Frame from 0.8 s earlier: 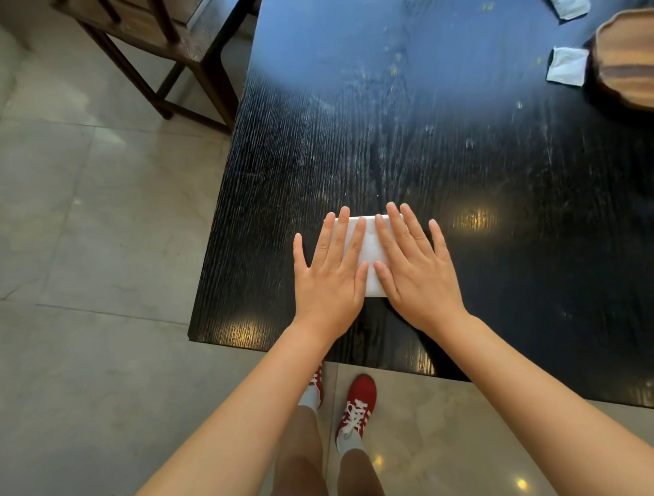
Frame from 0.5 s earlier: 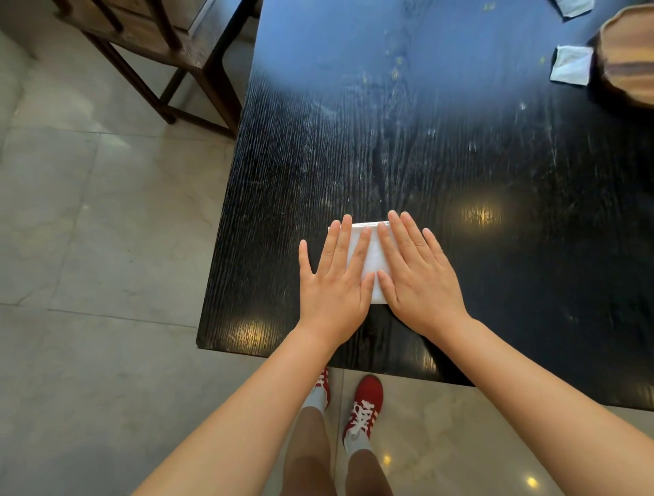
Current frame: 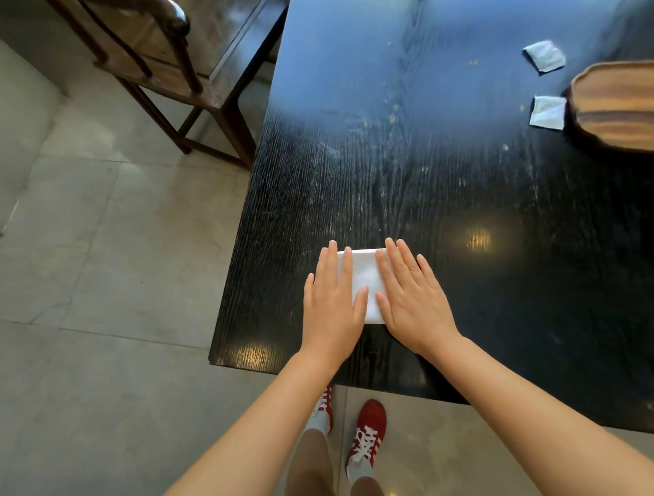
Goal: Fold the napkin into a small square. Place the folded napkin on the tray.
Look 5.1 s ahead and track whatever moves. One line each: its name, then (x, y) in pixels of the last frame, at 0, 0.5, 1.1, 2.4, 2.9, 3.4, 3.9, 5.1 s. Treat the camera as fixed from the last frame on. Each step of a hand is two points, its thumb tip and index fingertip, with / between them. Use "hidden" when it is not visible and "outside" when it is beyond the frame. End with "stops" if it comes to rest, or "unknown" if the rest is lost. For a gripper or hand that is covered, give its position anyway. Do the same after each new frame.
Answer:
folded white napkin: (369, 286) (370, 287) (375, 303) (591, 312) (590, 261) outside outside outside
left hand: (362, 285)/(345, 248) (339, 261)/(344, 265) (342, 284)/(348, 271) (519, 304)/(520, 249) (535, 259)/(530, 220) (640, 148)/(641, 110) (626, 103)/(629, 79) outside/(646, 76)
right hand: (380, 288)/(388, 248) (386, 285)/(388, 254) (409, 294)/(402, 287) (647, 317)/(634, 301) (638, 275)/(625, 253) outside outside outside

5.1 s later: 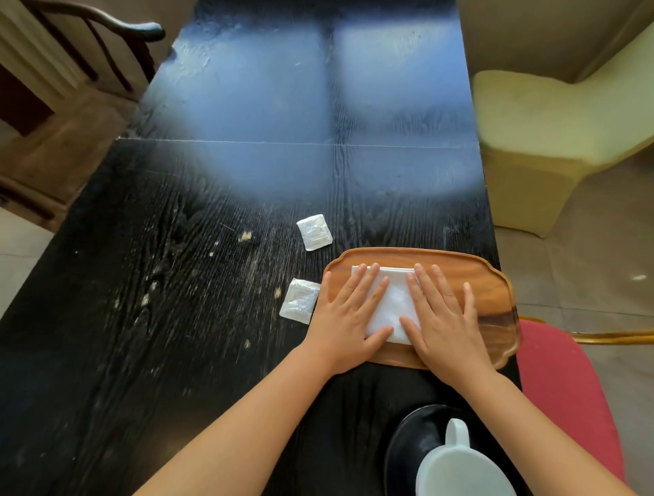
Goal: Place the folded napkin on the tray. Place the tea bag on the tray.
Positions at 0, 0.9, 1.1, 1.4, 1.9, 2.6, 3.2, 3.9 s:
green and silver tea bag: (300, 301) (284, 305) (257, 303) (233, 312) (252, 331) (275, 354) (299, 348) (472, 321)
green and silver tea bag: (315, 232) (313, 237) (302, 244) (302, 270) (319, 300) (279, 345) (302, 342) (475, 318)
left hand: (390, 323)/(383, 273) (279, 306)/(274, 282) (250, 307)/(251, 294) (215, 312)/(232, 304) (241, 345)/(238, 310) (265, 348)/(277, 327) (288, 360)/(291, 350) (485, 364)/(481, 318)
right hand: (403, 311)/(413, 275) (316, 239)/(317, 220) (305, 240)/(301, 222) (314, 264)/(306, 265) (337, 306)/(320, 291) (269, 318)/(239, 306) (320, 321)/(315, 327) (486, 305)/(479, 306)

